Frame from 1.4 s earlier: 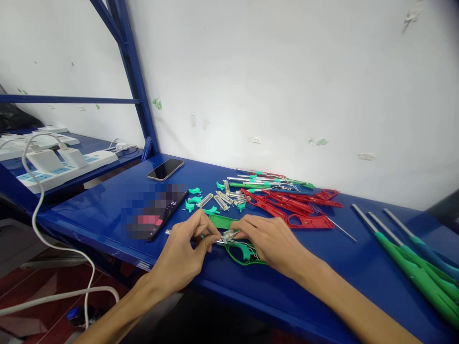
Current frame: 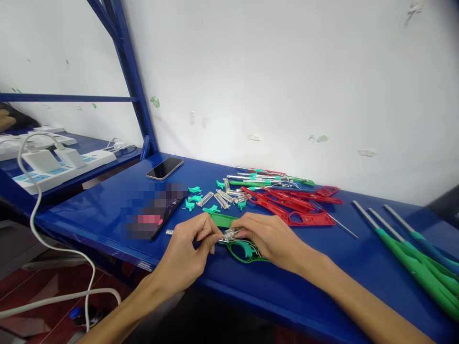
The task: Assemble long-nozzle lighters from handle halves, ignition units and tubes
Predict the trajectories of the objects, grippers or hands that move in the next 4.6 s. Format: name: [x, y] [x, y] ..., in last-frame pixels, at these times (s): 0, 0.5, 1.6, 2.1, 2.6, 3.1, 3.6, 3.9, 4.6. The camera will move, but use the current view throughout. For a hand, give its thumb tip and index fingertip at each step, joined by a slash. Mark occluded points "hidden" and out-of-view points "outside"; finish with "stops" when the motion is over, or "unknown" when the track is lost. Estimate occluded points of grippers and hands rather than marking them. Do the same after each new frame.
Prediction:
green handle half with metal tube and teal trigger: [242, 249] [242, 250] [243, 251] [243, 250] [243, 250] [243, 250] [251, 250] [251, 253] [263, 254]
clear plastic ignition unit: [230, 234] [231, 231] [230, 235] [230, 229] [230, 229] [231, 223] [275, 237] [280, 248] [274, 248]
left hand: [219, 230]/[199, 244] [228, 234]/[229, 230] [224, 233]/[229, 236] [220, 229]/[230, 223] [221, 228]/[232, 224] [220, 226]/[225, 214] [249, 233]/[254, 242] [257, 239]/[253, 247] [254, 239]/[253, 250]
right hand: [239, 231]/[231, 231] [241, 229]/[230, 226] [240, 234]/[232, 232] [243, 230]/[232, 236] [242, 229]/[231, 237] [237, 226]/[233, 229] [277, 241]/[281, 255] [282, 253]/[287, 265] [279, 251]/[287, 266]

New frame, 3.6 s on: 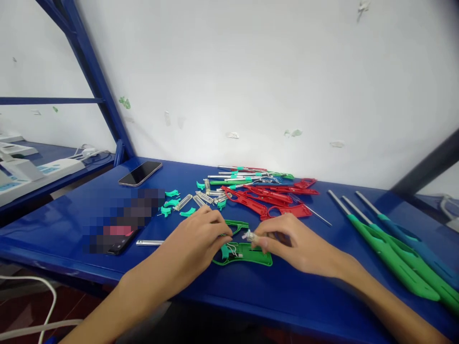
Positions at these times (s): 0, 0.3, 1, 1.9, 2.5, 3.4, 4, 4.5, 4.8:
green handle half with metal tube and teal trigger: [227, 253] [228, 255] [240, 255] [228, 253] [227, 255] stops
clear plastic ignition unit: [250, 236] [255, 247] [251, 247] [247, 239] [245, 241] stops
left hand: [225, 235]/[231, 243] [235, 241]/[231, 249] [231, 240]/[231, 252] [226, 238]/[235, 237] [228, 240]/[235, 242] stops
right hand: [251, 240]/[258, 254] [257, 252]/[263, 264] [255, 250]/[264, 264] [242, 243]/[253, 258] [240, 245]/[257, 261] [239, 244]/[254, 259] [239, 243]/[251, 257] [240, 245]/[245, 257] [240, 244]/[245, 256]

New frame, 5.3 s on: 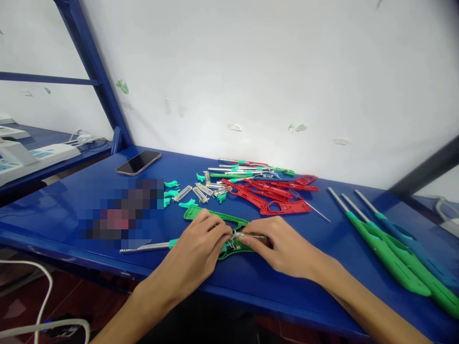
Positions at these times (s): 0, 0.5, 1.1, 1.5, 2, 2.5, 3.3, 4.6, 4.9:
left hand: [229, 234]/[233, 240] [223, 233]/[234, 229] [217, 242]/[229, 234] [222, 243]/[236, 236] [222, 245]/[236, 235] [222, 244]/[235, 235] [222, 244]/[236, 234] [219, 243]/[243, 231] [218, 243]/[243, 230]
right hand: [239, 237]/[243, 248] [241, 234]/[245, 243] [244, 224]/[243, 232] [246, 223]/[245, 232] [245, 227]/[242, 230] [247, 232]/[239, 231] [245, 227]/[240, 230] [246, 229]/[245, 234] [246, 231]/[245, 237]

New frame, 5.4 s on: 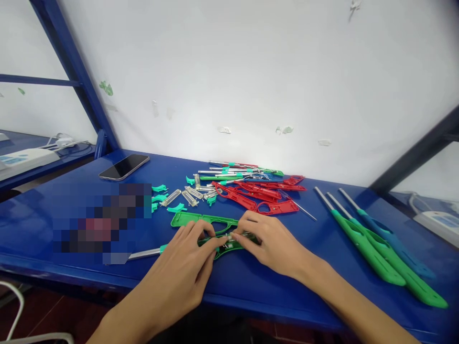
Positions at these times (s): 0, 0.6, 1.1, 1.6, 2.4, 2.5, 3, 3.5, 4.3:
green handle half with metal tube and teal trigger: [222, 250] [220, 258] [220, 259] [220, 258] [221, 259] [221, 259] [221, 259] [208, 256] [208, 251]
clear plastic ignition unit: [235, 237] [237, 247] [235, 248] stops
left hand: [210, 250]/[233, 238] [212, 259]/[234, 244] [212, 258]/[234, 248] [211, 258]/[236, 248] [210, 259]/[236, 252] [210, 259]/[236, 252] [212, 262]/[235, 253] [165, 251]/[181, 243] [181, 248]/[197, 241]
right hand: [235, 235]/[238, 241] [235, 246]/[237, 249] [233, 249]/[236, 250] [227, 253]/[238, 247] [229, 252]/[239, 247] [229, 252]/[239, 247] [229, 252]/[239, 248] [233, 238]/[240, 247] [244, 255]/[243, 247]

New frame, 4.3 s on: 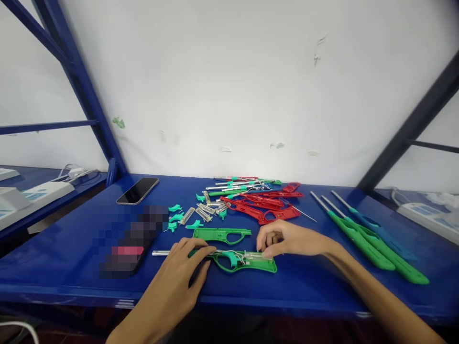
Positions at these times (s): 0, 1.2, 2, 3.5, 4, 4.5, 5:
clear plastic ignition unit: [255, 256] [255, 257] [256, 263] [252, 264] [257, 262] [256, 264] [261, 264]
right hand: [262, 259]/[259, 253] [255, 260]/[252, 261] [262, 266]/[257, 270] [262, 271]/[254, 268] [258, 277]/[247, 269] [261, 277]/[248, 271] [248, 225]/[243, 225]

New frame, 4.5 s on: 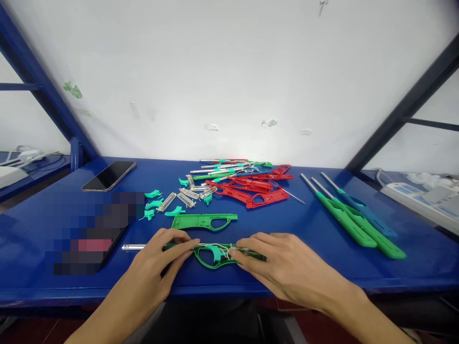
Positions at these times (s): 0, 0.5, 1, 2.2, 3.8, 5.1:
green handle cover half: [204, 221] [204, 221] [204, 224] [251, 203] [228, 250] hidden
left hand: [191, 251]/[201, 244] [189, 251]/[202, 241] [174, 244]/[188, 236] [176, 246]/[185, 231] [181, 248]/[191, 254] unknown
right hand: [245, 265]/[231, 258] [233, 211]/[228, 211] [219, 219]/[226, 217] [239, 235]/[235, 202] [219, 263]/[219, 240] unknown

